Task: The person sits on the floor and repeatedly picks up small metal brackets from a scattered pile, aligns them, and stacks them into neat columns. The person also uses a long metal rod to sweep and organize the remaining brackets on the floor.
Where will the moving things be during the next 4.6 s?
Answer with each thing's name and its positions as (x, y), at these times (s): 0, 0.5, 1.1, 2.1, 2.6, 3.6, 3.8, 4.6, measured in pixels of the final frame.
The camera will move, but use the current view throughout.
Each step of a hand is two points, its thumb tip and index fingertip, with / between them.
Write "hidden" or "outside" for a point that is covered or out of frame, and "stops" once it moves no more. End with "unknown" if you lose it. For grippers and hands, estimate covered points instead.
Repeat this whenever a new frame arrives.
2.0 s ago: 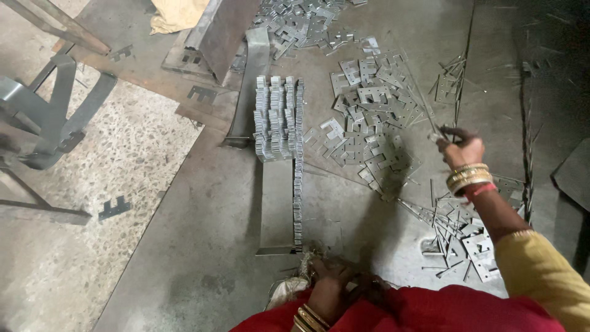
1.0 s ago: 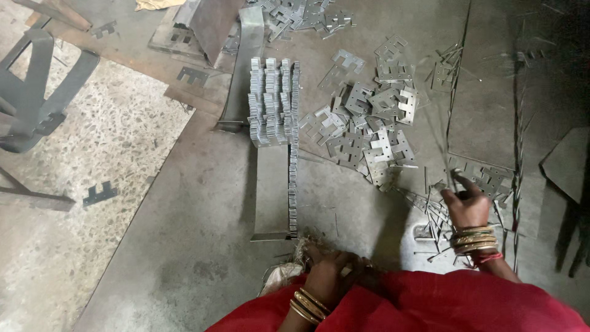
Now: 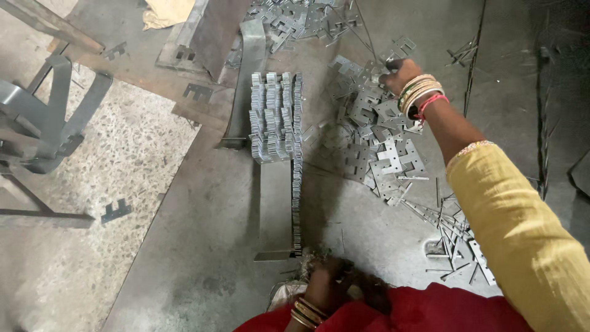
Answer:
long bent metal rod: (366, 35) (396, 155) (367, 75) (388, 133) (391, 170) (446, 127) (440, 108) (403, 176)
left hand: (355, 276)/(351, 266) (359, 277)/(357, 265) (360, 282)/(355, 271) (357, 283)/(356, 271) (356, 279)/(354, 269) (362, 283)/(358, 273) stops
right hand: (380, 79)/(385, 63) (431, 228)/(442, 202) (397, 122)/(406, 106) (431, 185)/(438, 170) (438, 231)/(445, 211) (478, 185)/(493, 173) (455, 161)/(474, 151) (440, 232)/(446, 211)

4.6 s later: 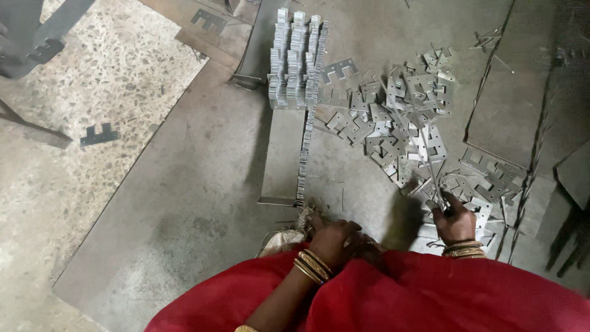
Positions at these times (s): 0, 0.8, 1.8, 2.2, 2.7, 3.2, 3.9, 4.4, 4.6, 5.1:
long bent metal rod: (423, 146) (462, 195) (414, 206) (504, 166) (514, 162) stops
bunch of E-shaped metal brackets: hidden hidden hidden hidden hidden hidden (377, 196) (354, 202) (358, 200) (359, 206)
left hand: (359, 242)/(358, 231) (363, 249)/(361, 236) (351, 242)/(348, 230) (352, 238)/(348, 226) (370, 224)/(366, 217) (372, 212)/(361, 187) (368, 200)/(368, 198) (343, 181)/(358, 191) (349, 183)/(364, 187) (349, 189)/(364, 197)
right hand: (434, 207)/(444, 188) (459, 238)/(477, 219) (453, 238)/(462, 219) (500, 238)/(517, 227) (418, 173)/(427, 155) (418, 172)/(420, 162) (388, 208)/(384, 198) (416, 159)/(427, 153) (418, 155)/(431, 146) (417, 146)/(426, 135)

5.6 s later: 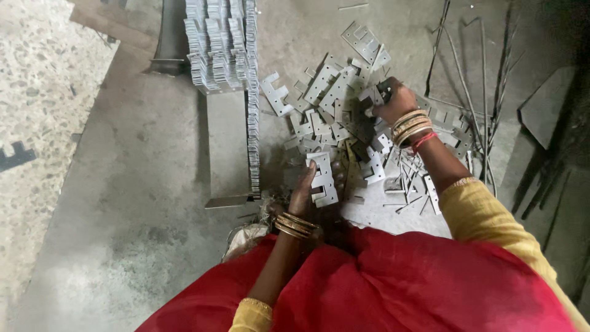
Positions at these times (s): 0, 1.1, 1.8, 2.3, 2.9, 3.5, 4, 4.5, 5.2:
left hand: (312, 164)/(328, 168) (300, 160)/(323, 160) (302, 161)/(325, 171) (308, 163)/(331, 165) (299, 163)/(322, 164) (293, 157)/(322, 158) (290, 157)/(324, 157) (299, 158)/(320, 162) (295, 158)/(318, 156)
right hand: (374, 114)/(384, 91) (371, 152)/(368, 137) (377, 151)/(376, 140) (418, 119)/(420, 107) (408, 107)/(422, 91) (368, 150)/(380, 133) (375, 145)/(380, 139) (389, 151)/(381, 137) (386, 148)/(379, 139)

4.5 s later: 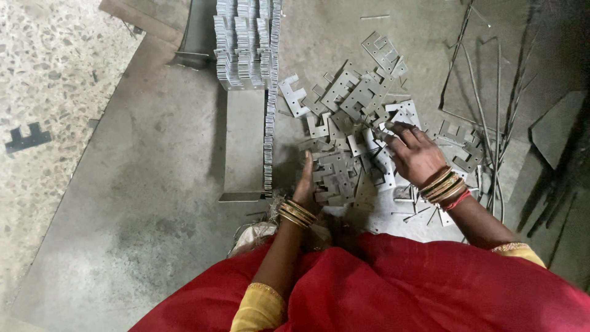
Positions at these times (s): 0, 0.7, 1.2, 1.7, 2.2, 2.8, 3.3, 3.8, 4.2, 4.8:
left hand: (305, 157)/(324, 163) (302, 156)/(323, 156) (309, 155)/(335, 164) (311, 155)/(335, 163) (307, 151)/(335, 157) (296, 153)/(327, 151) (288, 155)/(322, 152) (294, 156)/(324, 153) (298, 155)/(323, 155) (306, 157)/(326, 162)
right hand: (395, 154)/(387, 140) (392, 151)/(385, 142) (411, 126)/(404, 120) (378, 173)/(397, 149) (384, 163)/(381, 145) (388, 165)/(392, 154) (380, 149)/(365, 129) (378, 157)/(373, 135) (388, 162)/(382, 145) (381, 182)/(360, 172)

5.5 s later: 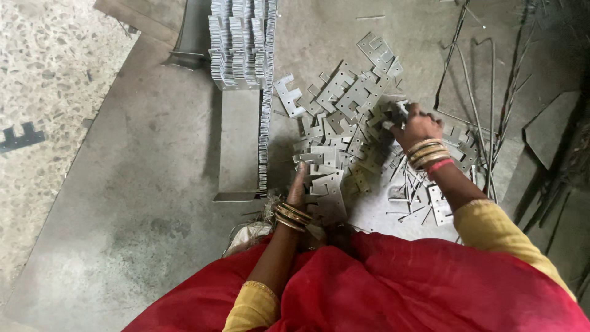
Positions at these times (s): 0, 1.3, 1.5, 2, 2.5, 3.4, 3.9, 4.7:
bunch of E-shaped metal brackets: (327, 192) (335, 191) (334, 197) (328, 200) (327, 197) (337, 186) (329, 191) (317, 178)
left hand: (300, 163)/(320, 164) (324, 171)/(324, 167) (325, 176)/(330, 173) (321, 171)/(330, 168) (321, 170)/(323, 164) (310, 162)/(297, 164) (302, 156)/(286, 173) (311, 160)/(323, 160)
right hand: (392, 129)/(414, 107) (385, 147)/(391, 128) (389, 151)/(393, 124) (383, 162)/(386, 138) (374, 169)/(364, 162) (360, 174)/(353, 162) (346, 189)/(343, 178) (409, 145)/(428, 129)

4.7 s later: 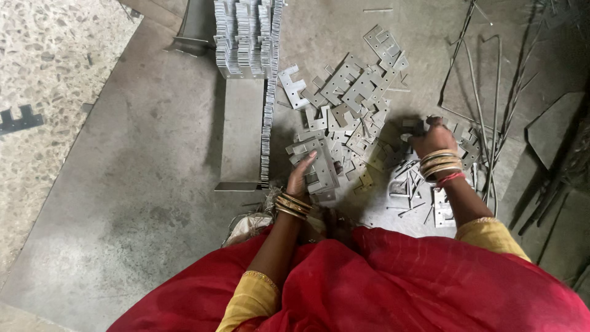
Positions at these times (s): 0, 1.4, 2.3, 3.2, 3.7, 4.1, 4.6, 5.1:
left hand: (314, 152)/(325, 152) (310, 157)/(319, 156) (323, 167)/(333, 163) (316, 168)/(330, 162) (322, 166)/(337, 161) (323, 163)/(332, 163) (322, 160)/(330, 163) (314, 155)/(332, 149)
right hand: (411, 140)/(432, 124) (431, 141)/(448, 122) (415, 154)/(401, 139) (408, 147)/(398, 145) (365, 167)/(377, 147) (365, 186)/(377, 169) (359, 174)/(362, 171) (329, 174)/(321, 162)

